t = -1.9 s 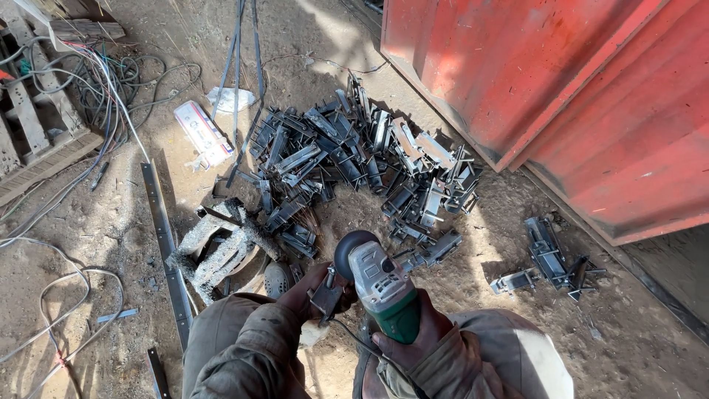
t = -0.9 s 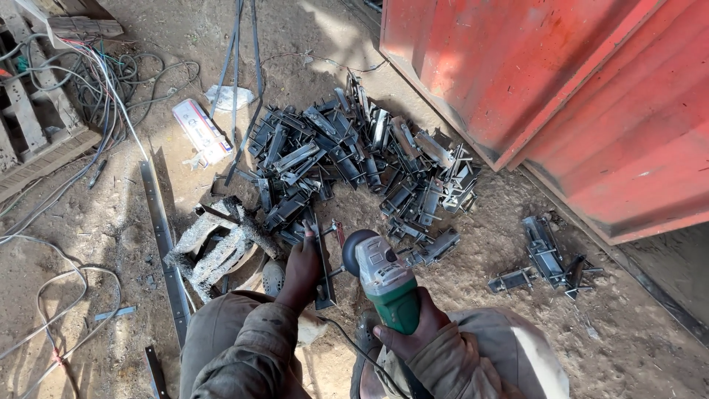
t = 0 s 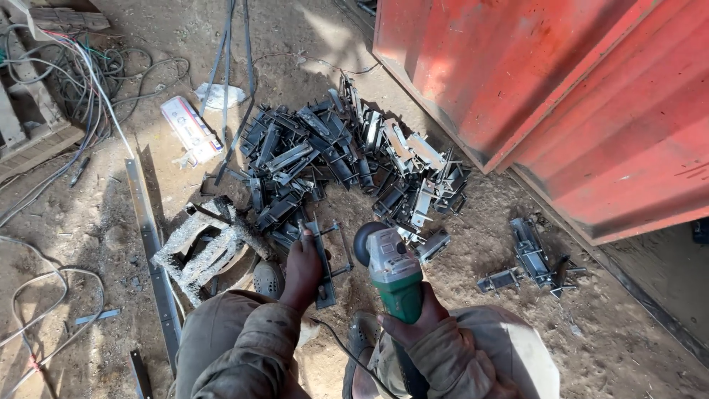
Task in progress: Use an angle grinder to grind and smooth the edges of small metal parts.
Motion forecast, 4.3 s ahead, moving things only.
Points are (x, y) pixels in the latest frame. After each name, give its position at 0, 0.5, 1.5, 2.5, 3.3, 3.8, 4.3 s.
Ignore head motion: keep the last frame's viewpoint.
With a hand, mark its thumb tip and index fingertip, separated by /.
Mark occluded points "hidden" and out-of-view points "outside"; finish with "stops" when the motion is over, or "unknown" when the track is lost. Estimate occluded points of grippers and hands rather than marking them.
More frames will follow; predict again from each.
green and silver angle grinder: (399, 284) (379, 293) (380, 293) (382, 295) (390, 287) (395, 284) (410, 278)
welded steel bracket with pins: (321, 260) (313, 262) (309, 256) (317, 264) (326, 269) (330, 273) (335, 286)
left hand: (306, 231)/(319, 247) (294, 231)/(306, 247) (292, 228)/(310, 245) (309, 227)/(323, 249) (321, 233)/(334, 248) (328, 236)/(342, 246) (348, 281)/(352, 258)
right hand: (381, 317)/(407, 293) (365, 329)/(395, 299) (366, 331)/(394, 302) (374, 329)/(385, 287) (379, 322)/(397, 290) (381, 319)/(403, 291) (393, 311)/(418, 290)

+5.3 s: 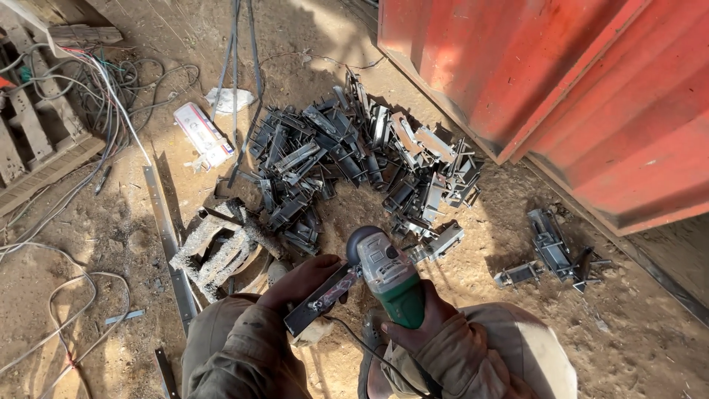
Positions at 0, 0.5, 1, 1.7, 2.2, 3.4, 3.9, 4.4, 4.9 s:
green and silver angle grinder: (397, 287) (420, 274) (371, 310) (368, 311) (369, 311) (369, 309) (374, 302) (398, 285) (399, 284)
welded steel bracket with pins: (322, 297) (331, 271) (298, 241) (302, 241) (302, 243) (302, 243) (264, 239) (271, 237) (297, 240)
left hand: (342, 262)/(342, 278) (323, 233)/(340, 248) (266, 218)/(291, 212) (272, 220)/(287, 211) (273, 224)/(286, 211) (275, 220)/(304, 215) (246, 219)/(265, 218) (253, 207)/(274, 206) (250, 211)/(301, 201)
right hand: (384, 324)/(414, 282) (405, 306)/(427, 285) (364, 347)/(373, 308) (363, 349)/(370, 311) (364, 349)/(369, 310) (364, 348)/(373, 305) (367, 340)/(380, 303) (388, 321)/(403, 296) (389, 320)/(402, 296)

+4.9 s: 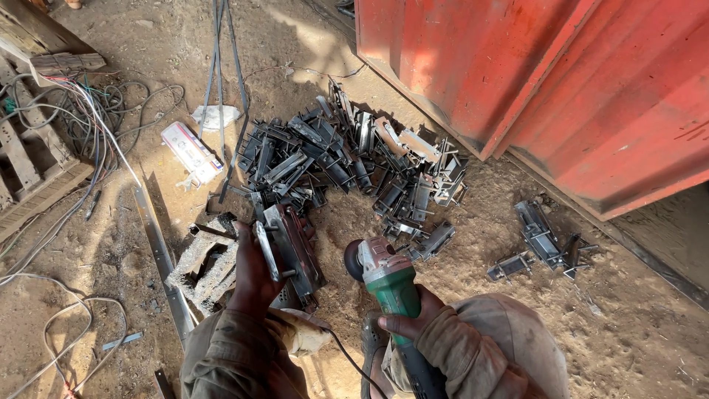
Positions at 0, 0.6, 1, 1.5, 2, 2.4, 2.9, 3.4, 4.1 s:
green and silver angle grinder: (391, 283) (390, 285) (391, 285) (391, 284) (391, 281) (390, 278) (386, 282) (384, 280) (367, 300)
welded steel bracket with pins: (287, 246) (282, 242) (288, 242) (297, 241) (246, 290) outside outside outside (273, 287)
left hand: (238, 221)/(288, 208) (253, 219)/(276, 215) (283, 227)/(275, 211) (292, 231)/(278, 219) (207, 280)/(233, 266) outside/(141, 392) outside outside (210, 274)/(254, 260)
right hand: (383, 319)/(395, 294) (382, 322)/(396, 296) (383, 322)/(397, 296) (383, 321)/(397, 295) (383, 318)/(396, 292) (382, 314)/(395, 292) (379, 319)/(394, 294) (377, 323)/(392, 296) (363, 339)/(374, 301)

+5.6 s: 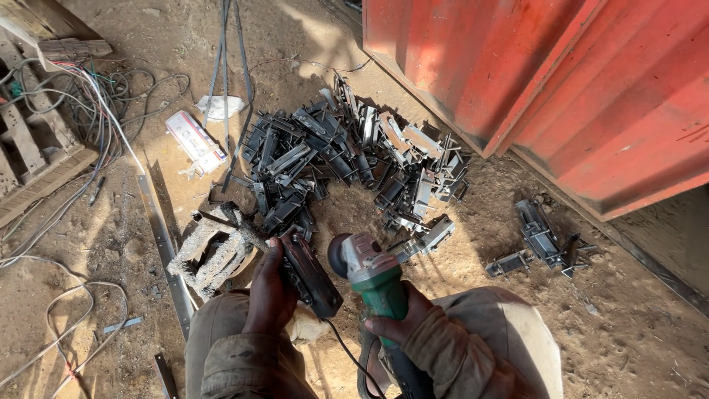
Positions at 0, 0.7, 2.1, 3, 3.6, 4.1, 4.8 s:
green and silver angle grinder: (378, 283) (382, 285) (364, 293) (357, 303) (355, 302) (398, 267) (376, 286)
welded steel bracket with pins: (308, 274) (329, 304) (295, 261) (293, 264) (293, 263) stops
left hand: (275, 242)/(296, 236) (311, 248)/(332, 266) (271, 245)/(283, 248) (268, 245)/(281, 254) (260, 245)/(276, 249) (240, 240)/(252, 241) (245, 243)/(266, 239)
right hand: (369, 320)/(381, 288) (370, 319)/(396, 282) (360, 329)/(362, 308) (358, 338)/(354, 325) (354, 343)/(351, 314) (390, 301)/(393, 289) (370, 323)/(381, 292)

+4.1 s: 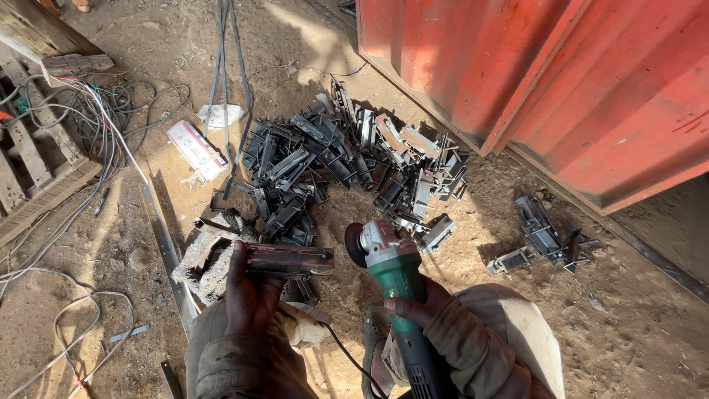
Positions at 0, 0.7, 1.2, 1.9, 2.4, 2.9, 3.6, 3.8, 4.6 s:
green and silver angle grinder: (395, 267) (375, 287) (382, 277) (359, 299) (372, 289) (390, 278) (358, 306) stops
welded steel bracket with pins: (289, 260) (288, 263) (279, 269) (267, 268) (275, 266) (253, 249) (266, 257) (270, 258) (270, 253)
left hand: (239, 245)/(251, 246) (245, 248)/(265, 243) (221, 255)/(245, 248) (232, 234)/(244, 235) (233, 231)/(256, 234) (223, 238)/(241, 235) (230, 235)/(260, 227) (234, 237)/(265, 227) (237, 237)/(272, 231)
right hand: (389, 301)/(392, 289) (370, 324)/(381, 293) (375, 313)/(389, 285) (353, 339)/(375, 300) (365, 326)/(387, 296) (380, 313)/(403, 290) (351, 347)/(369, 311) stops

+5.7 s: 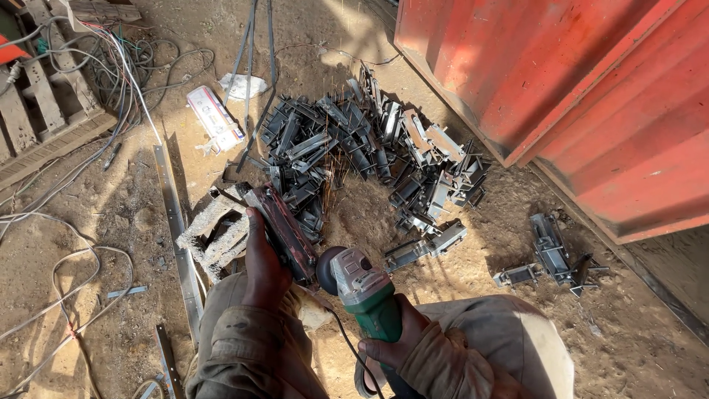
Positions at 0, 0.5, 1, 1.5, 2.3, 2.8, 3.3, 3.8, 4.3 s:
green and silver angle grinder: (371, 300) (373, 296) (372, 300) (376, 296) (376, 295) (372, 300) (376, 296) (385, 290) (380, 296)
welded steel bracket with pins: (284, 233) (289, 237) (284, 233) (308, 241) (306, 241) (289, 235) (302, 238) (324, 253) (316, 245)
left hand: (250, 211)/(284, 203) (254, 212)/(291, 203) (252, 212)/(288, 205) (276, 211)/(319, 211) (269, 211)/(314, 208) (247, 209)/(293, 206) (264, 211)/(312, 213) (293, 216)/(336, 219) (276, 212)/(327, 215)
right hand: (362, 342)/(378, 304) (364, 336)/(382, 298) (363, 342)/(384, 309) (366, 335)/(391, 300) (366, 337)/(391, 302) (363, 340)/(385, 302) (366, 336)/(388, 300) (375, 328)/(394, 292) (371, 338)/(393, 299)

